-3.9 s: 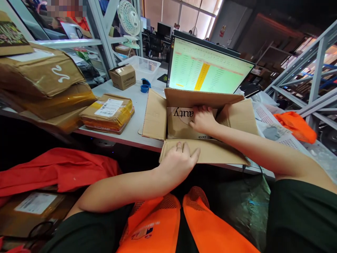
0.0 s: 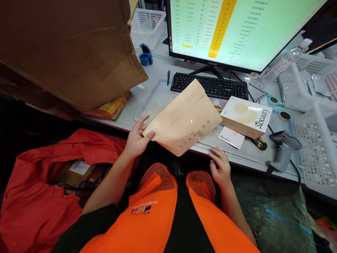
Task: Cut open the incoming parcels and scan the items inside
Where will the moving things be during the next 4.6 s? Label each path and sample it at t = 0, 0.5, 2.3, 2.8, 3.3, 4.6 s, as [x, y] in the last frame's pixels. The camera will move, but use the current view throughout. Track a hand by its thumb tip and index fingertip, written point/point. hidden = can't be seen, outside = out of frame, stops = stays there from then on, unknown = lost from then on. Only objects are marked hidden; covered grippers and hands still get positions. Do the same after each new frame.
flat glossy Sbeauty envelope: [183, 118] [158, 115] [147, 114] stops
cream Sbeauty product box: [246, 117] [244, 116] [187, 116] [182, 120] [183, 115] [192, 116]
small square Sbeauty packet: [232, 137] [232, 137] [232, 137] [232, 137] [232, 137] [224, 129]
grey barcode scanner: [284, 148] [284, 148] hidden hidden [288, 170] [278, 181]
left hand: [156, 131]/[149, 115] [143, 101]/[138, 97] [179, 123]/[168, 97] [174, 123]/[167, 100] [175, 115]/[172, 100] [227, 136]/[222, 128]
right hand: [214, 162]/[208, 156] [267, 130]/[274, 128] unknown

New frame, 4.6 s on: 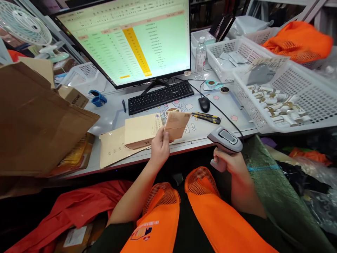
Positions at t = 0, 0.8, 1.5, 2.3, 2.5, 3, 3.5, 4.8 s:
small square Sbeauty packet: [177, 125] [129, 133] [127, 140] stops
grey barcode scanner: [225, 143] [231, 112] [236, 113] stops
left hand: [168, 131]/[169, 126] [120, 134]/[118, 128] [122, 146]/[121, 141] [124, 148]/[122, 143] stops
right hand: [213, 151]/[215, 154] [228, 110]/[235, 111] [171, 99]/[174, 96] [174, 100]/[176, 95] [174, 98]/[177, 92] [171, 97]/[176, 90] [170, 99]/[173, 96] [170, 101]/[175, 96]

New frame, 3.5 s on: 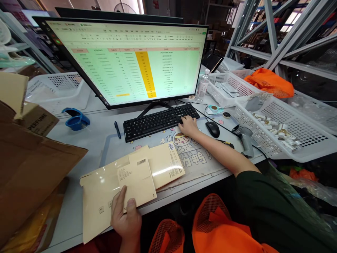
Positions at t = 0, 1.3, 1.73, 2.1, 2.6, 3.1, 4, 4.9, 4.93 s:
flat glossy Sbeauty envelope: [106, 191] [106, 191] [106, 191] [106, 191] [106, 191] [106, 191] [124, 185] outside outside
small square Sbeauty packet: [137, 183] [138, 184] [139, 184] [140, 184] [141, 181] [145, 169] [172, 166] stops
left hand: [130, 197]/[125, 187] [132, 198]/[128, 187] [131, 198]/[128, 188] [132, 198]/[131, 187] [135, 196]/[133, 184] [143, 182]/[137, 172] [110, 196]/[93, 196] outside outside
right hand: [179, 123]/[180, 119] [178, 125]/[182, 119] [177, 125]/[180, 118] [170, 118]/[174, 113] [171, 120]/[174, 113] [175, 123]/[181, 116] [178, 126]/[179, 120] [176, 133]/[171, 126] [173, 141]/[167, 132]

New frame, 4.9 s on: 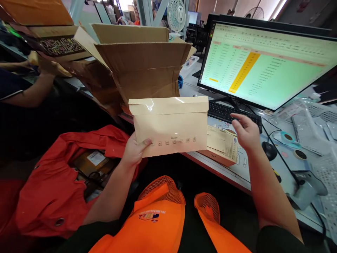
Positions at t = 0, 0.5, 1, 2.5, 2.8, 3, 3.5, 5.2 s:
flat glossy Sbeauty envelope: [170, 126] [192, 142] [184, 137] [156, 158] [191, 147] [198, 151] [209, 149] [181, 158]
left hand: [154, 139]/[150, 131] [170, 157]/[164, 156] [162, 154]/[159, 149] unknown
right hand: [233, 119]/[231, 114] [235, 148]/[224, 138] [223, 139]/[223, 127] [178, 175]/[176, 175] [209, 175]/[203, 173] [222, 176]/[215, 173] [233, 175]/[228, 167] [198, 179]/[196, 172]

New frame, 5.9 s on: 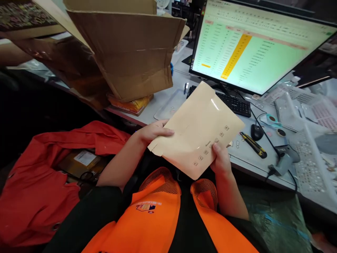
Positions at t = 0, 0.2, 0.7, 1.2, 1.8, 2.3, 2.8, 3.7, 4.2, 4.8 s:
flat glossy Sbeauty envelope: [196, 131] [217, 133] [223, 136] [228, 134] [225, 133] [218, 135] [215, 130] [125, 142] [130, 139] [184, 148]
left hand: [175, 132]/[181, 124] [188, 139]/[189, 113] [186, 138]/[191, 123] [184, 137]/[192, 120] [187, 128]/[188, 127] [183, 127]/[183, 127] [181, 131]/[185, 131] [171, 126]/[177, 133] [166, 123]/[177, 131] [159, 133]/[158, 132]
right hand: [216, 142]/[211, 131] [228, 143]/[226, 134] [237, 146]/[235, 136] [240, 152]/[240, 140] [237, 152]/[234, 141] [239, 156]/[224, 144] [209, 152]/[207, 144] [190, 170]/[186, 165] [189, 171]/[186, 166] [212, 160]/[205, 149]

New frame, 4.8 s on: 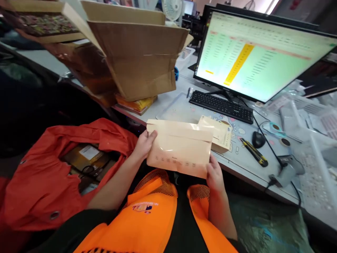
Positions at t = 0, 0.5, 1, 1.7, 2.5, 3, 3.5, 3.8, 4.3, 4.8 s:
flat glossy Sbeauty envelope: [180, 148] [183, 155] [171, 115] [174, 113] [181, 117] [152, 123] [164, 127] [172, 156] [178, 174] [187, 181]
left hand: [157, 131]/[157, 131] [167, 142]/[168, 140] [144, 118]/[148, 114] [167, 132]/[168, 117] [174, 126]/[179, 121] [134, 117]/[136, 115] [151, 121]/[150, 117] [176, 141]/[179, 135] [191, 158]/[190, 160] [212, 169]/[214, 173]
right hand: [207, 162]/[202, 151] [213, 157]/[207, 151] [226, 164]/[220, 159] [151, 139]/[165, 140] [166, 125]/[175, 127] [238, 140]/[235, 144] [244, 135]/[242, 136] [173, 143]/[166, 133] [186, 152]/[192, 152] [212, 158]/[212, 170]

